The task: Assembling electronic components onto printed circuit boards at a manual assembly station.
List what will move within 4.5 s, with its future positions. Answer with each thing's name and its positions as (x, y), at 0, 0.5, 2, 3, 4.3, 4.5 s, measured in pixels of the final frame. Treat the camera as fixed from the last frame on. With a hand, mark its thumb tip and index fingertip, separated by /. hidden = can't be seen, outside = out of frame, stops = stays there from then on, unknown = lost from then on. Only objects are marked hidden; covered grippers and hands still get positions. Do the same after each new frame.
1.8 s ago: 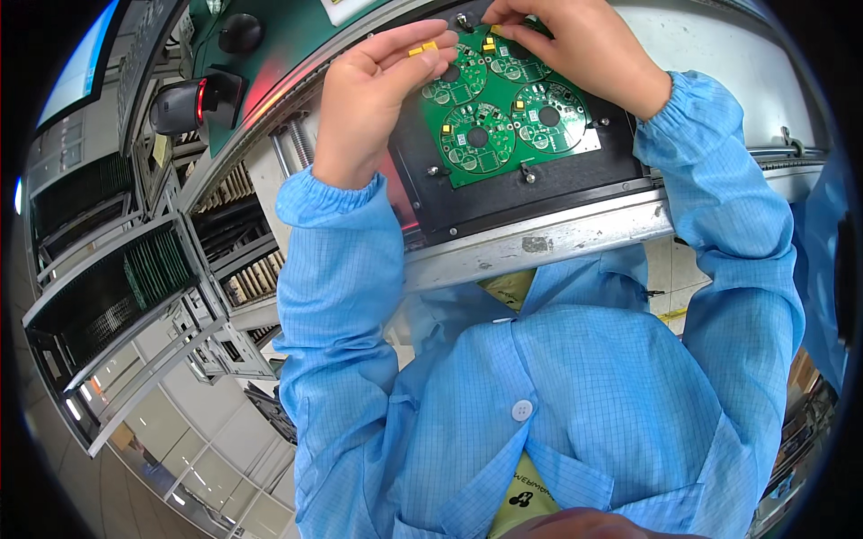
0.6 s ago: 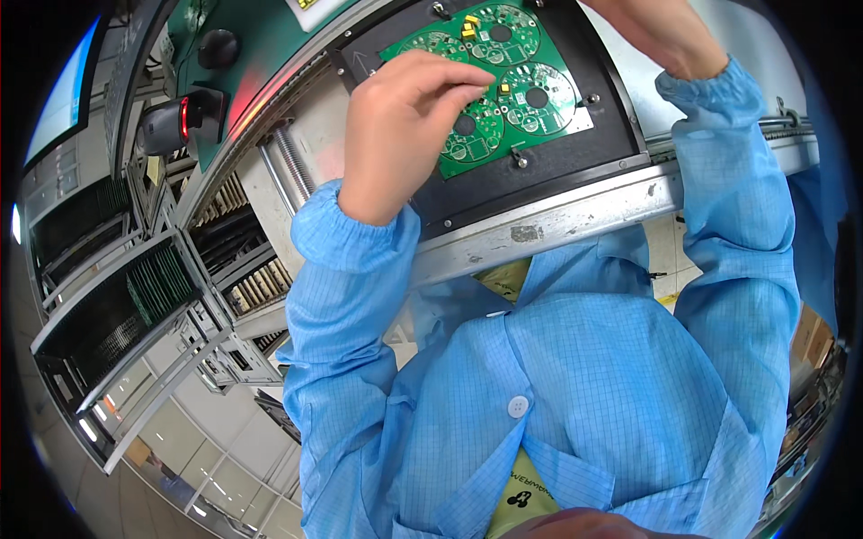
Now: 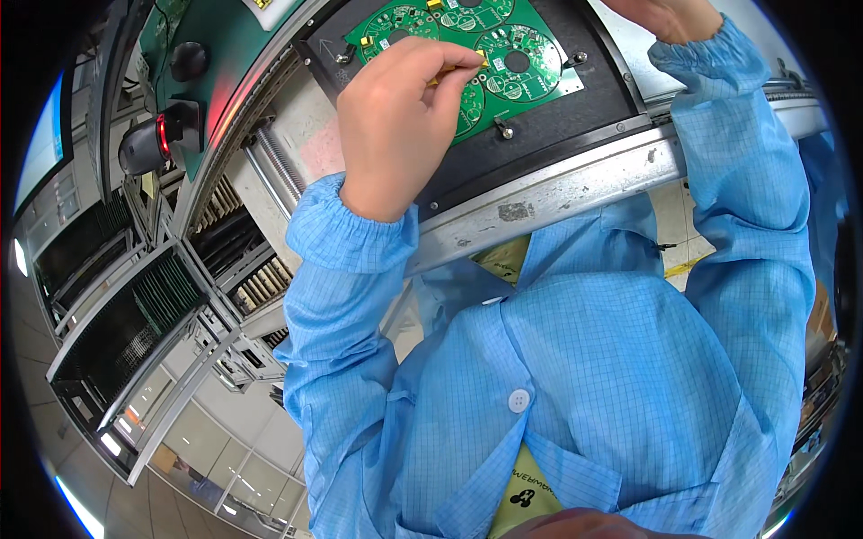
yellow box capacitor: (483, 63) (506, 45) stops
yellow box capacitor: hidden outside (492, 35) (508, 28) stops
yellow box capacitor: hidden hidden (358, 35) (374, 30) (384, 21) (384, 21)
yellow box capacitor: hidden hidden hidden outside (372, 10) (387, 4)
left hand: (466, 73)/(470, 63) (461, 70)/(472, 53) (364, 49)/(356, 35) (382, 47)/(383, 40) (360, 63)/(343, 15) (365, 72)/(345, 17)
right hand: outside outside (524, 37)/(481, 18) outside (417, 7)/outside outside

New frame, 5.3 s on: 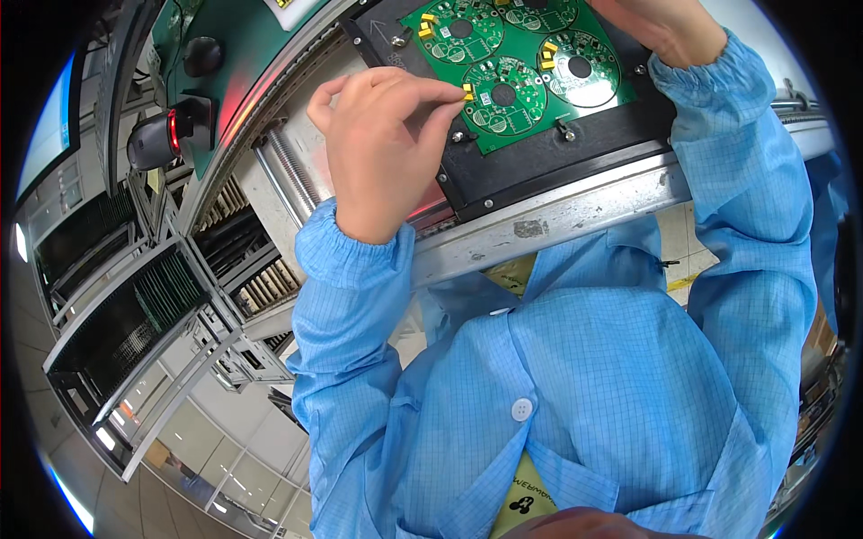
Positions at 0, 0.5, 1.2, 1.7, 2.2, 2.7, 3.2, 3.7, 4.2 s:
black carrier with populated green circuit board: (520, 47) (520, 47) (520, 47) (534, 42) (729, 27) stops
yellow box capacitor: hidden (461, 17) (486, 74) (490, 65) hidden hidden hidden hidden hidden
left hand: (456, 107)/(456, 98) (439, 106)/(444, 89) (413, 87)/(412, 74) (389, 74)/(370, 50) (448, 112)/(441, 52) (452, 123)/(453, 77) (456, 131)/(451, 69) (457, 132)/(446, 66) (459, 138)/(447, 70)
right hand: outside (476, 31)/(465, 11) (504, 72)/(485, 59) (510, 72)/(474, 43) (497, 114)/(504, 99) (512, 143)/(516, 138) (516, 149)/(518, 140) (521, 141)/(524, 138) (522, 142)/(527, 139)

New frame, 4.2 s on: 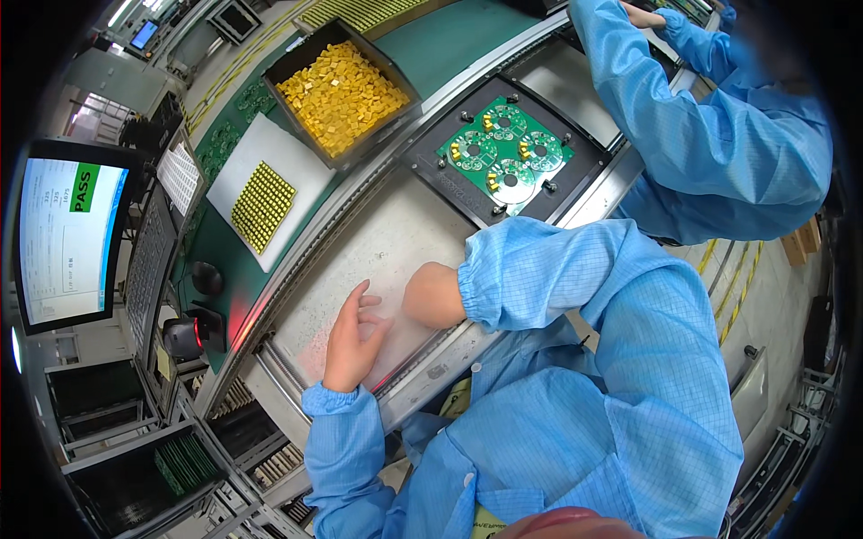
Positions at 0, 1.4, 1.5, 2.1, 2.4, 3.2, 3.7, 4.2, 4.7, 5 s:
black square carrier fixture: hidden outside outside outside outside (293, 380) (295, 380) (345, 317) (353, 310) (351, 318)
green circuit board panel: hidden hidden hidden hidden hidden hidden hidden (182, 473) (183, 456) (254, 344)
left hand: (388, 327)/(368, 283) (365, 404)/(348, 393) (361, 422)/(343, 414) outside (310, 538)/(276, 534) (287, 411)/(256, 405) (293, 411)/(269, 398) (182, 478)/(171, 475) (205, 450)/(190, 437) (275, 384)/(260, 364)
right hand: (433, 315)/(436, 311) (422, 307)/(406, 304) (426, 306)/(410, 304) (428, 303)/(425, 302) (394, 338)/(383, 329) (362, 337)/(348, 305) (363, 347)/(349, 311) (399, 238)/(396, 231) (399, 242)/(403, 233) (391, 252)/(389, 250)

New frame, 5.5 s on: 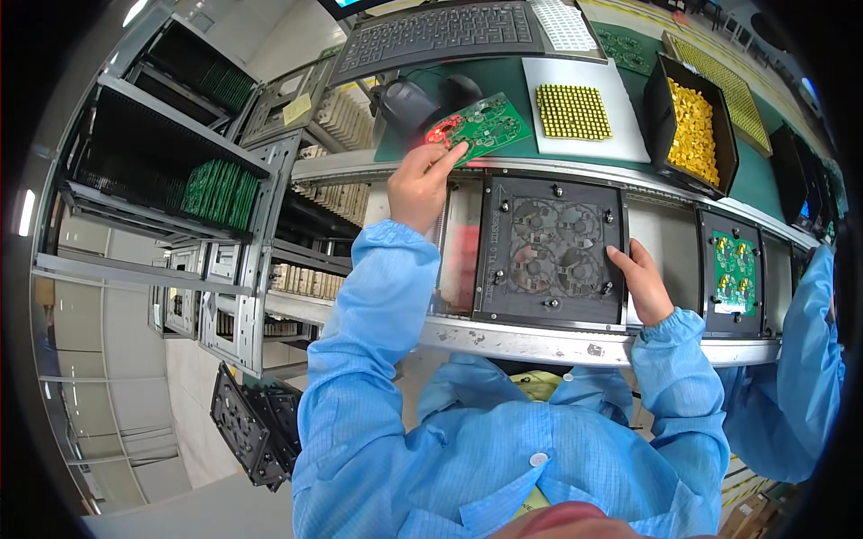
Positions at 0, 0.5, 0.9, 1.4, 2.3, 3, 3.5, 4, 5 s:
green circuit board panel: (477, 129) (483, 149) (441, 146) (525, 210) (465, 146) (470, 145) (463, 129) (463, 132) (574, 251)
left hand: (444, 168)/(464, 146) (445, 193)/(466, 172) (414, 188)/(434, 164) (476, 233)/(500, 226) (420, 162)/(424, 151) (414, 165)/(423, 154) (417, 155)/(415, 144) (425, 161)/(422, 154) (541, 276)/(557, 244)
right hand: (611, 249)/(604, 243) (611, 247)/(605, 242) (611, 247)/(607, 240) (634, 216)/(646, 186) (498, 131)/(502, 115) (483, 144)/(488, 138) (460, 131)/(472, 121) (467, 130)/(477, 123) (574, 201)/(588, 187)

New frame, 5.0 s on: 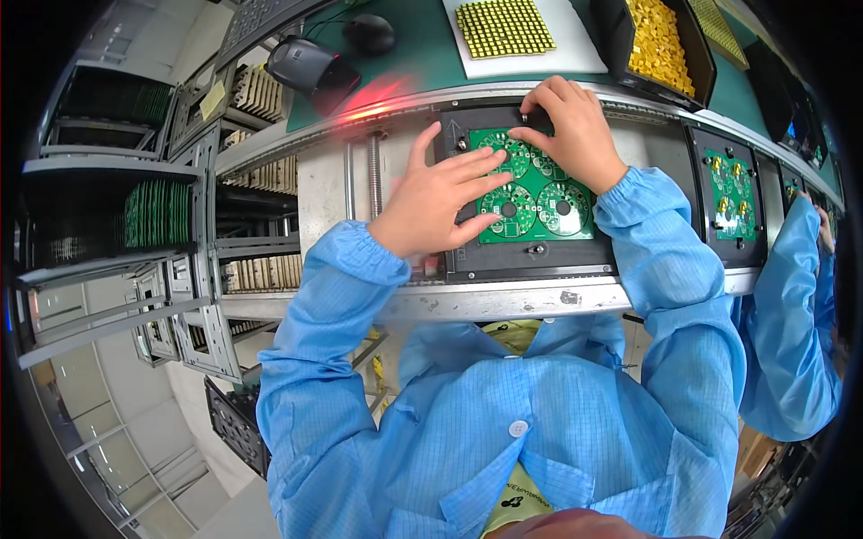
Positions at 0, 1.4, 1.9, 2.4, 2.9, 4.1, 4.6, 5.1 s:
green circuit board panel: (531, 185) (539, 182) (504, 184) stops
small yellow and black inductor: hidden hidden hidden hidden hidden (484, 90) (499, 141) (511, 141)
small yellow and black inductor: hidden hidden hidden hidden hidden (529, 46) (570, 108) (524, 173)
left hand: (495, 220)/(508, 179) (508, 137)/(524, 99) (494, 161)/(504, 137) (481, 234)/(489, 216) (528, 219)/(541, 214) (473, 94)/(474, 89) (486, 141)/(490, 135) (482, 144)/(487, 133)
right hand: (522, 126)/(537, 107) (582, 139)/(586, 133) (593, 204)/(595, 180) (596, 221)/(605, 211) (599, 210)/(608, 207) (542, 60)/(537, 55) (582, 108)/(561, 122) (535, 182)/(534, 170)

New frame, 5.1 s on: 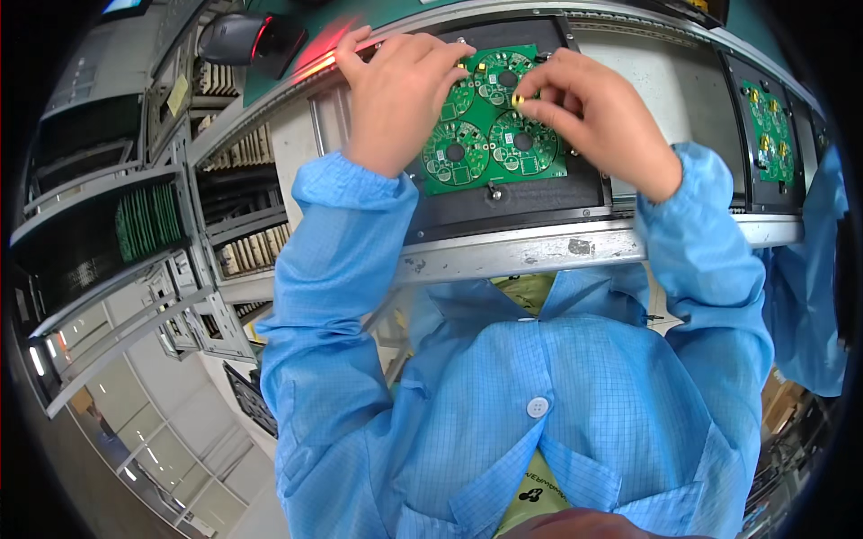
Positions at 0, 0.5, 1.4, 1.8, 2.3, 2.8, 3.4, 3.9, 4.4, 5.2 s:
small yellow and black inductor: (516, 100) (514, 126) (519, 124) (519, 124) (519, 124) (519, 124) (519, 124) (519, 124) hidden hidden
small yellow and black inductor: hidden hidden hidden hidden (557, 52) (543, 51) (529, 68) (515, 96) (462, 129) (467, 129)
left hand: (462, 73)/(466, 58) (424, 91)/(427, 85) (414, 84)/(416, 79) (438, 80)/(433, 75) (439, 83)/(436, 76) (430, 81)/(431, 74) (433, 81)/(436, 75) (460, 97)/(465, 75) (454, 134)/(455, 126) (451, 129)/(459, 127)
right hand: (531, 109)/(528, 95) (526, 133)/(520, 120) (537, 123)/(523, 103) (566, 44)/(531, 26) (563, 39)/(520, 48) (545, 55)/(519, 48) (524, 80)/(506, 67) (522, 109)/(512, 56) (515, 124)/(516, 62) (529, 102)/(532, 74)

